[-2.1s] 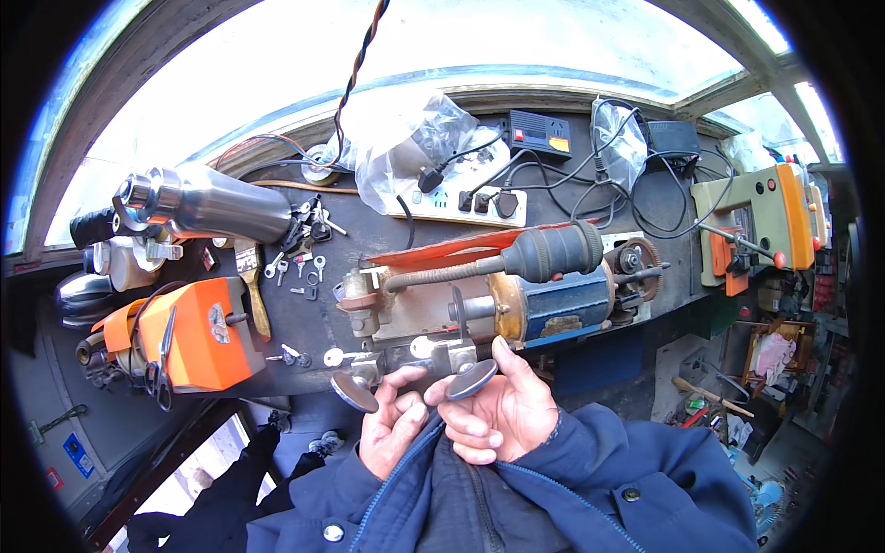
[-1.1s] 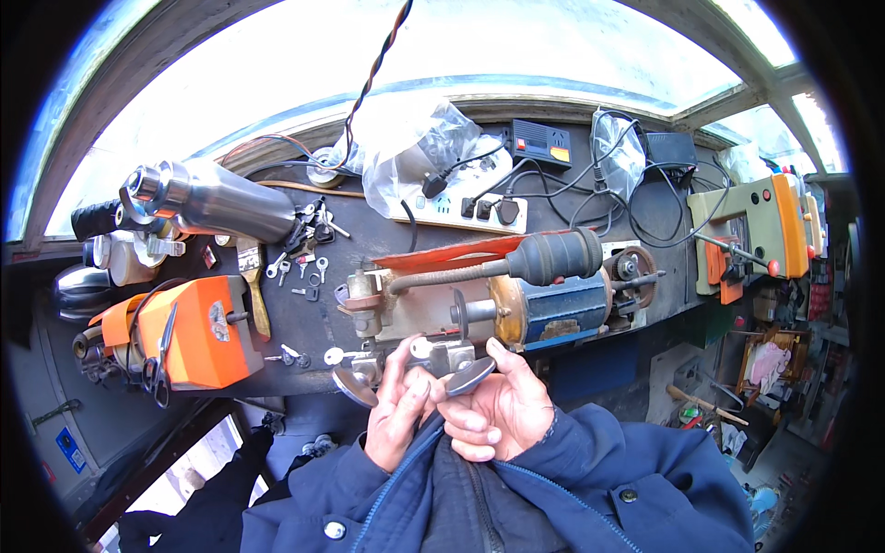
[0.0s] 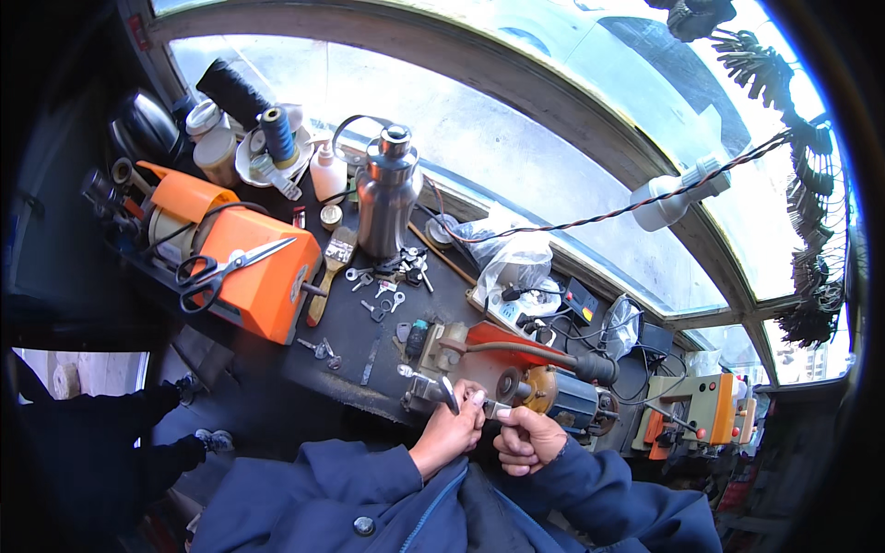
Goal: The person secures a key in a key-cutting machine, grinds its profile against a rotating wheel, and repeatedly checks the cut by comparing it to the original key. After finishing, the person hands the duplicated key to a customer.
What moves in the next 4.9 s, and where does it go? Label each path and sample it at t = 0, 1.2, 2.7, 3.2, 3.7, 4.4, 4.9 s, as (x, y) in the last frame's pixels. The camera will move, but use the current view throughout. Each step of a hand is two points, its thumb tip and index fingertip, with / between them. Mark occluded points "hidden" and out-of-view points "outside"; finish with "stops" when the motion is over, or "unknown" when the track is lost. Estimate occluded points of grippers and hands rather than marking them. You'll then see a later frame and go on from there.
silver duplicate key: (478, 398) hidden (425, 468) (484, 451) (495, 395) (485, 382) (490, 386)
left hand: (481, 394)/(486, 397) (401, 350)/(409, 379) (420, 473)/(429, 471) (434, 506)/(444, 505) (399, 522)/(409, 516) unknown
right hand: (503, 410)/(503, 440) (444, 400)/(455, 375) (442, 470)/(437, 458) (488, 457)/(474, 449) (501, 404)/(494, 401) (497, 387)/(487, 386) (499, 388)/(492, 394)

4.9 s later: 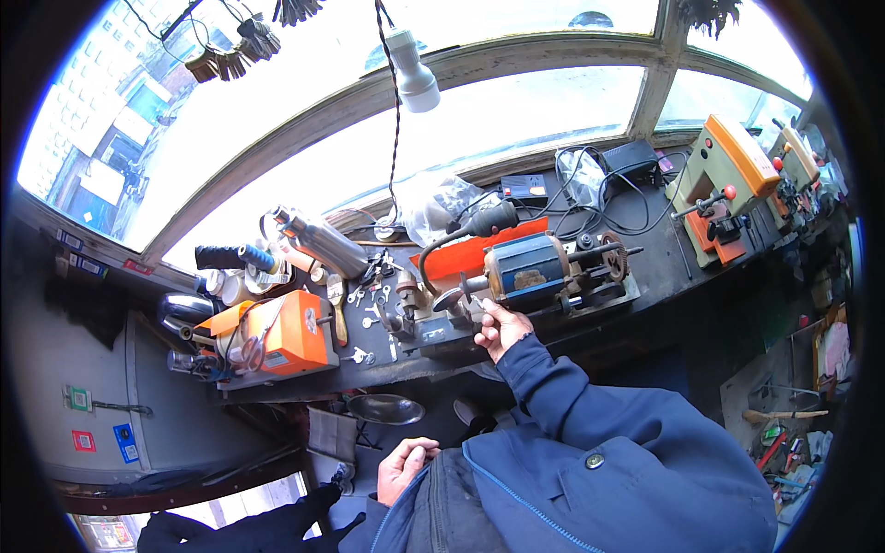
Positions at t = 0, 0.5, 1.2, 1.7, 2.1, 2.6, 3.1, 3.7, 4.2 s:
silver duplicate key: (480, 303) (477, 304) (474, 305) (468, 309) (467, 310) (450, 376) (372, 441) (383, 433) (390, 428)
thin dark metal file: (393, 347) (393, 347) (393, 347) (393, 347) (393, 347) (393, 347) (393, 347) (409, 353) (411, 344)
left hand: (420, 449)/(434, 444) (424, 443)/(437, 438) (425, 434)/(438, 431) (430, 426)/(440, 426) (433, 423)/(443, 423) (445, 399)/(449, 381) (358, 432)/(372, 433) (367, 439)/(373, 427) (390, 438)/(394, 434)
right hand: (486, 299)/(487, 307) (484, 300)/(485, 308) (478, 304)/(477, 311) (472, 305)/(471, 314) (468, 307)/(467, 316) (463, 373)/(451, 373) (398, 403)/(394, 371) (417, 369)/(413, 346) (417, 356)/(424, 343)

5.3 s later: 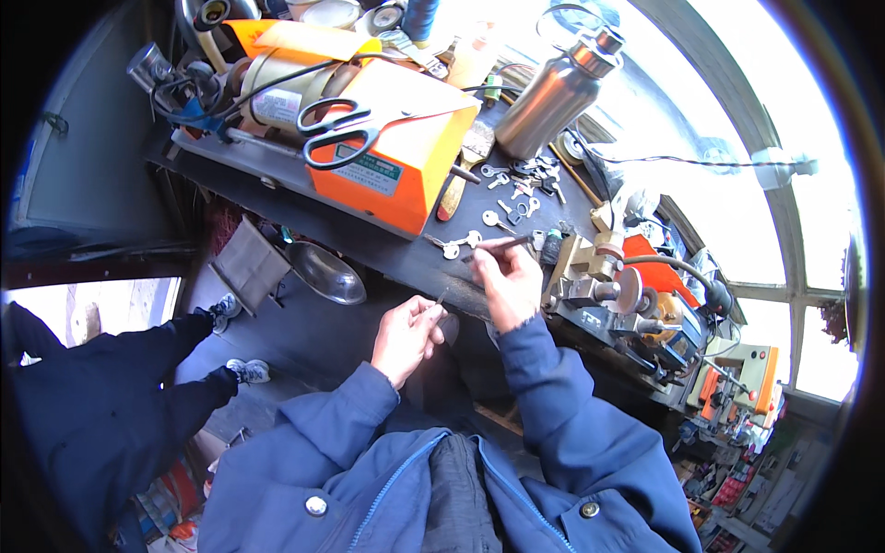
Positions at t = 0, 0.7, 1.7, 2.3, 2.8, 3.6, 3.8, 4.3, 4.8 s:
thin dark metal file: (503, 245) (474, 266) (490, 255) (496, 254) (492, 257) (483, 255) (489, 256) (482, 261) (490, 260)
right hand: (477, 255)/(478, 249) (464, 280)/(462, 271) (462, 271)/(457, 266) (462, 266)/(459, 263) (463, 274)/(461, 271) (467, 274)/(467, 267) (460, 283)/(460, 278) (460, 280)/(458, 275) (459, 274)/(455, 271)

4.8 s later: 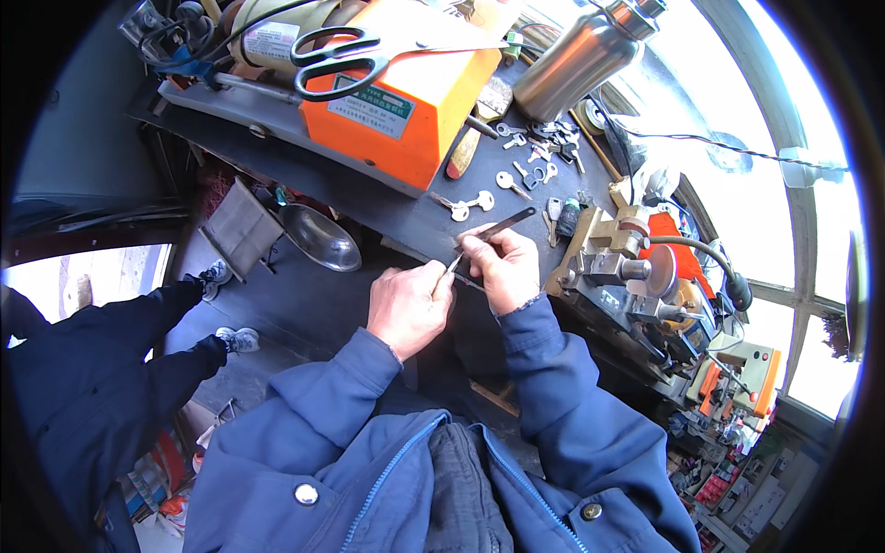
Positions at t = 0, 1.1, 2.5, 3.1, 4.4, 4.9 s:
silver duplicate key: (452, 265) (459, 263) (461, 267) (464, 268) (442, 235) hidden
thin dark metal file: (502, 227) (504, 228) (510, 223) (492, 226) (519, 235) (521, 239)
left hand: (446, 281)/(435, 290) (454, 269)/(454, 297) (460, 280)/(450, 292) (463, 283)/(449, 289) (442, 252)/(417, 260) (490, 202)/(485, 188)
right hand: (466, 240)/(462, 236) (478, 239)/(476, 236) (479, 245)/(476, 240) (476, 249)/(477, 247) (485, 244)/(482, 242) (488, 240)/(488, 238)

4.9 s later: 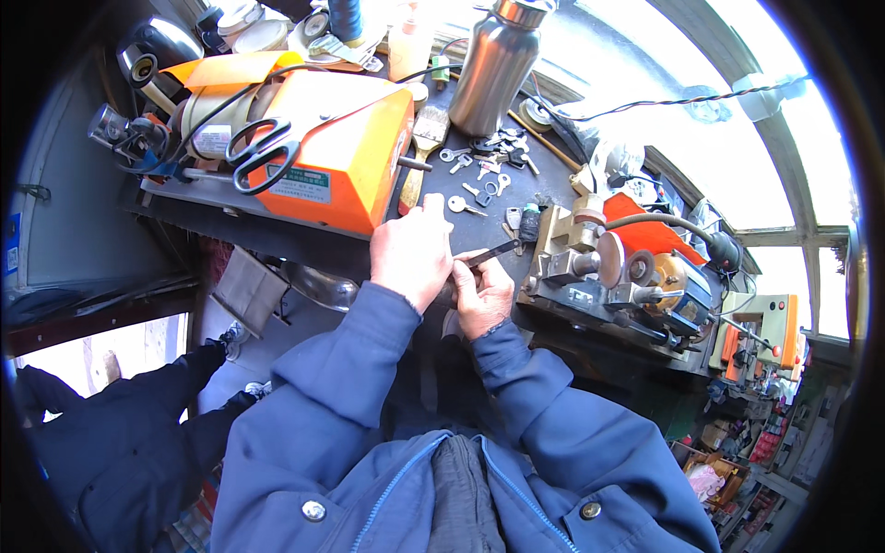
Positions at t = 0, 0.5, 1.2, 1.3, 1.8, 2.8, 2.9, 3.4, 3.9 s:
thin dark metal file: (488, 254) (489, 254) (465, 256) (456, 258) (451, 252) (462, 246) (455, 257) (463, 247) (456, 250)
left hand: (446, 229)/(438, 216) (457, 239)/(449, 236) (424, 306)/(425, 317) (423, 305)/(425, 314) (424, 303)/(428, 316) (427, 308)/(419, 319) (429, 306)/(427, 323) (426, 302)/(431, 322) (427, 307)/(417, 315)
right hand: (456, 263)/(456, 261) (457, 264)/(457, 260) (439, 282)/(436, 280) (437, 284)/(435, 281) (437, 275)/(431, 270) (438, 272)/(435, 268) (434, 277)/(430, 274) (437, 263)/(433, 259) (436, 268)/(431, 265)

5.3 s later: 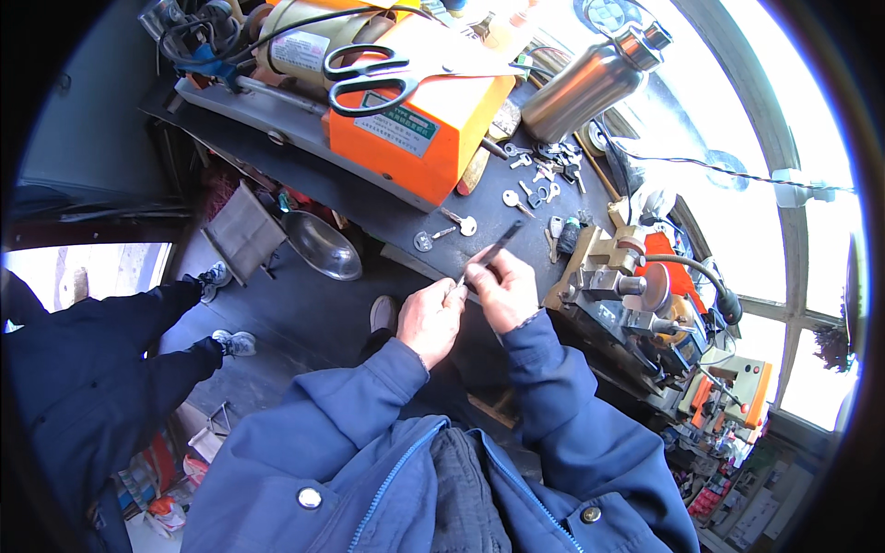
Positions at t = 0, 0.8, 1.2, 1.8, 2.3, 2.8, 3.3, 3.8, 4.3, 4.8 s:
silver duplicate key: (459, 282) (465, 282) (460, 287) (462, 276) (438, 231) stops
thin dark metal file: (498, 246) (499, 243) (498, 252) (519, 250) (523, 261) (516, 260) (516, 260) (497, 257) (500, 247) (491, 247)
silver key with oval head: (463, 224) (463, 224) (463, 224) (463, 224) (463, 224) (470, 243) (476, 262) (453, 282) stops
left hand: (461, 289)/(455, 305) (462, 297)/(451, 300) (463, 293)/(451, 306) (461, 290)/(446, 311) (437, 247)/(414, 254) (455, 227)/(456, 214) (470, 267)/(469, 263) (455, 289)/(453, 311) (459, 290)/(452, 300) (459, 288)/(462, 306)

